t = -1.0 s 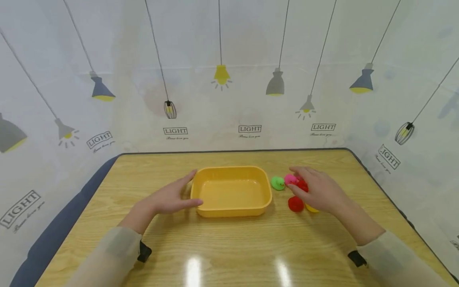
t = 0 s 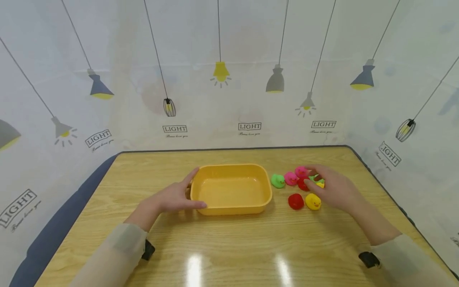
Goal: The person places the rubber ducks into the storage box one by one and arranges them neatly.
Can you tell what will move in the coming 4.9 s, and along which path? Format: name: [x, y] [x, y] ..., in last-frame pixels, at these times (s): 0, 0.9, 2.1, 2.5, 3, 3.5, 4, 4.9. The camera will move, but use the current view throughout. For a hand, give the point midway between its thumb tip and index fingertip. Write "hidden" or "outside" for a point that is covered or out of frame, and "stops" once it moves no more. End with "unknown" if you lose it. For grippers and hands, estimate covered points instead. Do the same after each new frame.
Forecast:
yellow rubber duck: [313, 203] [313, 202] [289, 185] [255, 177] [228, 175] [217, 180] [213, 185] [209, 185]
right hand: [300, 174] [312, 200] [289, 185] [257, 178] [230, 176] [219, 179] [216, 184] [211, 183]

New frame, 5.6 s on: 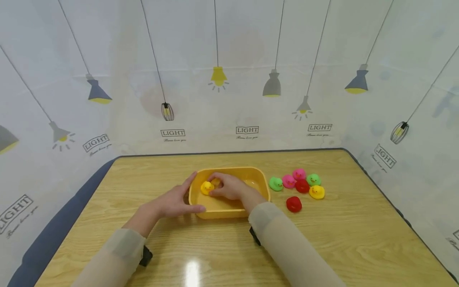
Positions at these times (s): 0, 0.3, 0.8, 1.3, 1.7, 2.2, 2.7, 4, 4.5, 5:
red rubber duck: [294, 204] [294, 204] [294, 204] [294, 204] [294, 204] [294, 204] [294, 204] [292, 204] [292, 204] [287, 194]
right hand: [210, 186] [210, 186] [210, 186] [212, 184] [228, 174] [263, 179] [289, 194] [291, 203] [291, 203] [287, 193]

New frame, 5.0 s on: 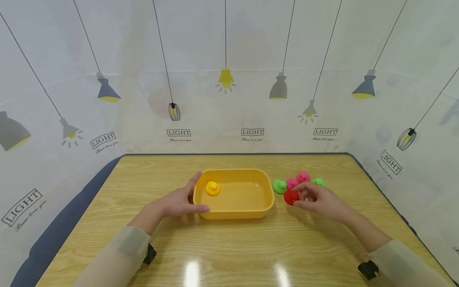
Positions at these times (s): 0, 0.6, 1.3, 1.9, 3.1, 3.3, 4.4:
red rubber duck: [291, 197] [272, 185] [238, 183] [229, 186] [224, 187] stops
right hand: [291, 196] [271, 185] [239, 183] [229, 183] stops

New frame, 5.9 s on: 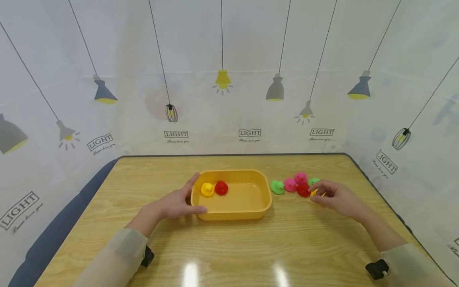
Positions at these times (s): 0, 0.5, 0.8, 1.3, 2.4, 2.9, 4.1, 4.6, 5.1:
yellow rubber duck: [316, 195] [316, 195] [318, 196] [318, 197] [320, 199] [320, 200] [260, 180] [240, 178] [236, 182]
right hand: [307, 192] [317, 195] [314, 191] [314, 191] [318, 197] [317, 198] [260, 180] [240, 178] [237, 180]

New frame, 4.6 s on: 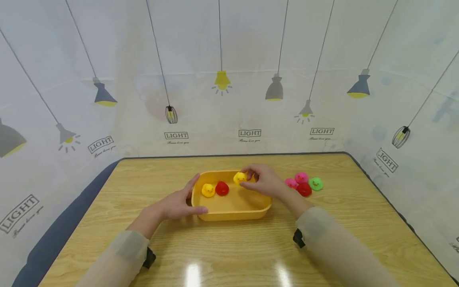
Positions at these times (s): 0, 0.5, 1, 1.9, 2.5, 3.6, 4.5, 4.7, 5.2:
yellow rubber duck: [240, 179] [237, 183] [237, 188] stops
right hand: [241, 178] [237, 180] [238, 186] [237, 185] [237, 185] [244, 174] [311, 184] [318, 183] [315, 179]

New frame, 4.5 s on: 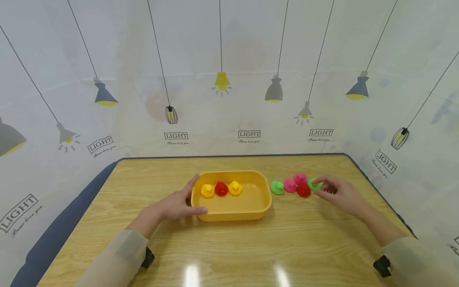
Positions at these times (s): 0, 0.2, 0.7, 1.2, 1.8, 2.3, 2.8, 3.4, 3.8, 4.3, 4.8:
green rubber duck: [315, 184] [315, 184] [315, 184] [314, 185] [316, 183] [308, 171] [278, 171] [253, 178] [249, 182] [250, 188] [249, 187]
right hand: [310, 185] [317, 184] [314, 180] [311, 181] [314, 180] [306, 172] [278, 171] [255, 177] [250, 180] [250, 184] [249, 185]

